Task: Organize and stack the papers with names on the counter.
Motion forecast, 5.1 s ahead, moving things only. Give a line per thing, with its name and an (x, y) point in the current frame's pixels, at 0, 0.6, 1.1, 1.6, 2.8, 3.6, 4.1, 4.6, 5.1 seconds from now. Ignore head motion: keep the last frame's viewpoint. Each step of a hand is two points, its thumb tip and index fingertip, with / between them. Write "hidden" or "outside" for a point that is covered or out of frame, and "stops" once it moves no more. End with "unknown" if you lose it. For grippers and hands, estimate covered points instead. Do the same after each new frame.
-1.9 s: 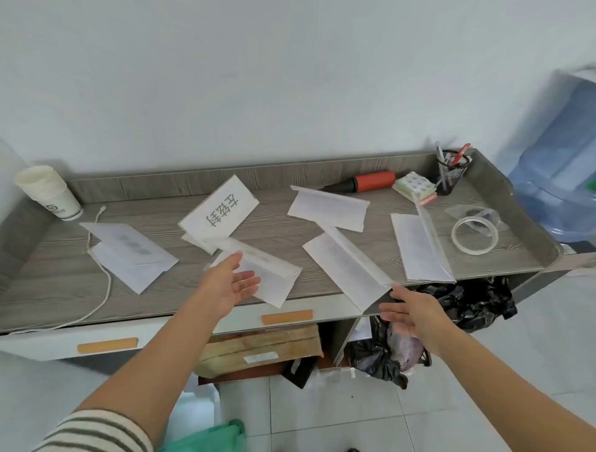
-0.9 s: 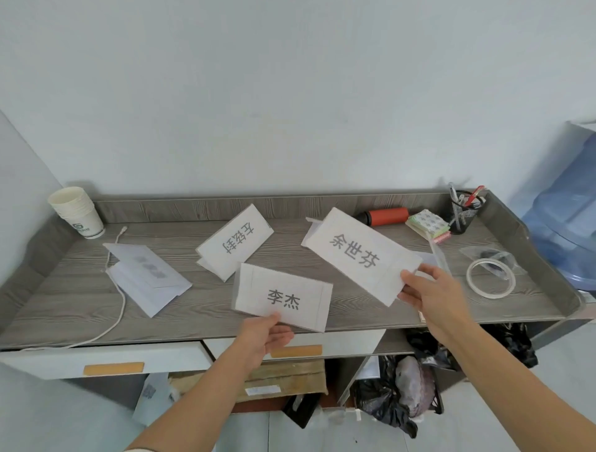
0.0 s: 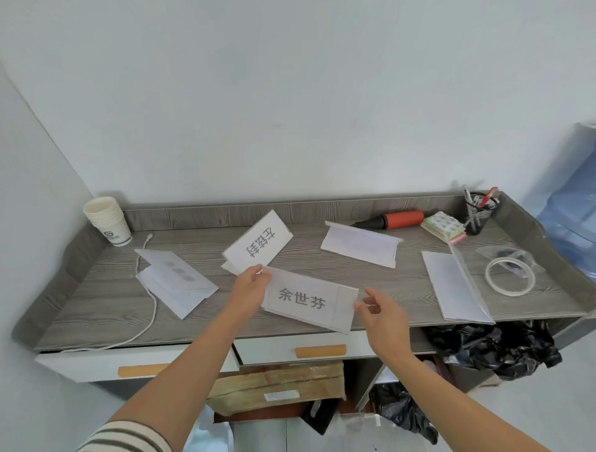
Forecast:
name card 余世芬: (307, 299) (334, 299) (350, 288) (348, 291) hidden hidden hidden hidden hidden
name card 左亮平: (456, 284) (456, 284) (482, 275) (442, 242) (356, 281) hidden hidden hidden hidden
name card 李国杰: (361, 244) (361, 244) (361, 244) hidden (368, 212) (360, 271) (351, 277) stops
name card 左铉封: (258, 242) (258, 242) (258, 242) (258, 242) (258, 242) (258, 242) (258, 242) (262, 226) (351, 210)
left hand: (266, 271)/(260, 263) (296, 278)/(291, 269) (317, 269)/(312, 265) (311, 267)/(309, 270) (302, 248)/(302, 251) (314, 259)/(321, 254) (244, 250)/(220, 235) (231, 226)/(235, 231) (296, 196)/(309, 205)
right hand: (358, 300)/(364, 287) (488, 293)/(485, 319) (481, 303)/(472, 321) (456, 260)/(456, 248) (393, 224)/(389, 223) (395, 274)/(399, 258) (374, 261)/(374, 256) (375, 251)/(376, 249) (399, 207)/(401, 191)

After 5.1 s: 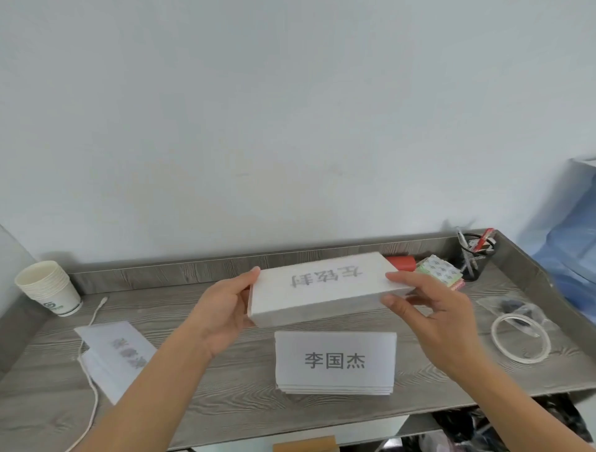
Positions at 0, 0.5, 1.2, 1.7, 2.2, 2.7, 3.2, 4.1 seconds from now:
name card 左铉封: (328, 284) (343, 350) (336, 358) (336, 358) (336, 358) (336, 358) hidden hidden
name card 张春源: (119, 356) (119, 356) (119, 356) (123, 359) (216, 281) (336, 308) (335, 344) (333, 355)
left hand: (260, 272)/(276, 280) (284, 323)/(274, 341) (270, 332)/(264, 332) (124, 372)/(105, 381) (164, 301)/(179, 302) (281, 286)/(298, 294) (277, 303)/(288, 299) (282, 306)/(297, 314)
right hand: (385, 296)/(386, 275) (382, 324)/(381, 318) (357, 343)/(371, 297) (304, 343)/(310, 328) (327, 287)/(330, 257) (402, 304)/(395, 286) (381, 323)/(378, 314) (384, 310)/(369, 313)

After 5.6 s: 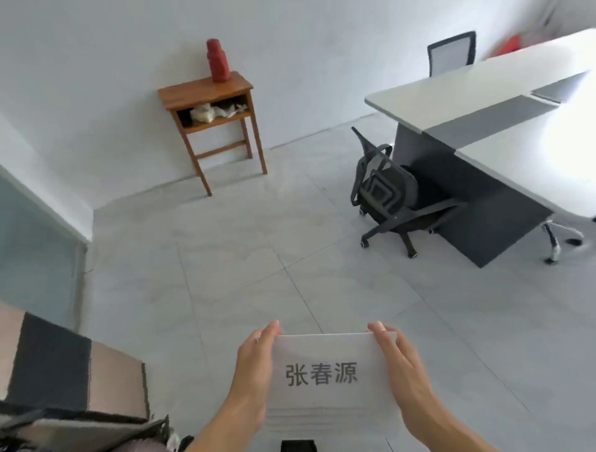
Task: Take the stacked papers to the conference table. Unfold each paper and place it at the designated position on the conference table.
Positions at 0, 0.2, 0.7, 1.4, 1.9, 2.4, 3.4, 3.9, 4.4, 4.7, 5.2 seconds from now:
name card 左铉封: hidden hidden hidden hidden hidden hidden (564, 158) (588, 116) (495, 116) (480, 117) (479, 120)
name card 张春源: (325, 374) (359, 301) (461, 223) (541, 148) (577, 121) (588, 129) outside outside (588, 82) (540, 92) (520, 101)
left hand: (277, 322)/(286, 339) (326, 250)/(332, 268) (448, 178)/(446, 196) (528, 115)/(527, 129) (570, 95)/(565, 108) (578, 112)/(572, 119) (558, 127)/(566, 130) (585, 79)/(582, 89) (494, 91)/(493, 97) (486, 90)/(476, 102) (487, 89)/(473, 109)
right hand: (374, 323)/(364, 335) (409, 269)/(397, 278) (519, 211)/(503, 219) (589, 137)/(573, 146) outside outside outside outside outside/(592, 94) (547, 93)/(549, 97) (530, 100)/(534, 101)

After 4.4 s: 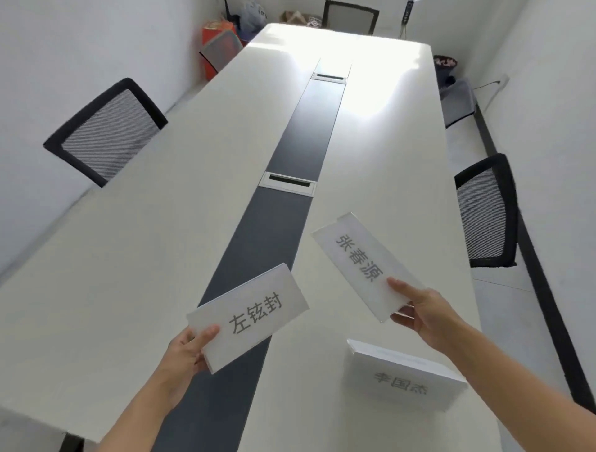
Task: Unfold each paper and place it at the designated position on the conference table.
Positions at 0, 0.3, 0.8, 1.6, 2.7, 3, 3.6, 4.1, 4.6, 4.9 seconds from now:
name card 李国杰: (403, 380) (403, 380) (403, 380) (403, 380) (395, 373) (428, 342) outside outside outside outside
name card 左铉封: (250, 316) (219, 347) (221, 342) (228, 338) (296, 441) outside hidden hidden hidden hidden
name card 张春源: (365, 264) (296, 242) (273, 231) (270, 224) stops
left hand: (217, 329)/(223, 325) (194, 364)/(195, 369) (196, 358)/(200, 362) (203, 353)/(207, 354) outside outside unknown
right hand: (384, 282)/(382, 284) (304, 250)/(310, 251) (282, 232)/(286, 222) (291, 239)/(291, 207) (444, 405)/(435, 375) (499, 371)/(489, 356) outside unknown

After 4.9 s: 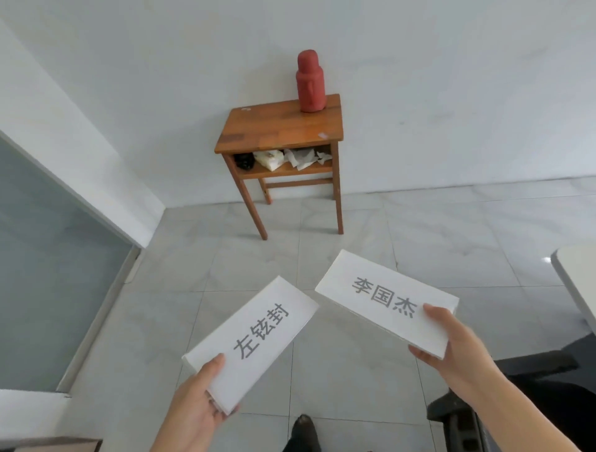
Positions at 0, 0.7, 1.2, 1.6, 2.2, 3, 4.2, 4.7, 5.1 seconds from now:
name card 李国杰: (386, 300) (417, 132) (513, 57) outside outside outside outside outside outside
name card 左铉封: (254, 339) (342, 139) (429, 79) (511, 60) outside outside outside outside outside
left hand: (232, 363)/(237, 355) (328, 135)/(330, 140) (416, 76)/(417, 79) (497, 53)/(494, 63) outside outside outside unknown
right hand: (422, 309)/(417, 306) (442, 165)/(439, 167) (527, 90)/(523, 100) outside outside outside outside outside outside

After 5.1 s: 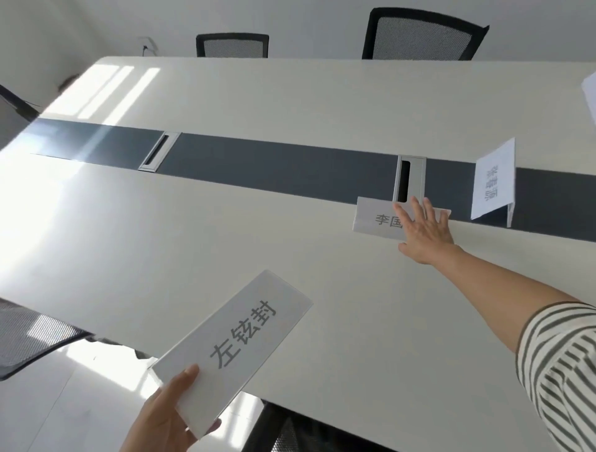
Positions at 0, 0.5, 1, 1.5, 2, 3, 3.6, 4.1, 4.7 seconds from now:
name card 李国杰: (400, 220) (357, 263) hidden hidden hidden hidden hidden hidden hidden
name card 左铉封: (175, 401) outside outside outside outside outside (90, 172) (82, 165) (55, 165)
right hand: (405, 245)/(399, 204) (222, 307)/(225, 312) outside outside outside (10, 207)/(27, 200) (101, 172)/(112, 163) (95, 181)/(102, 157) (46, 199)/(56, 200)

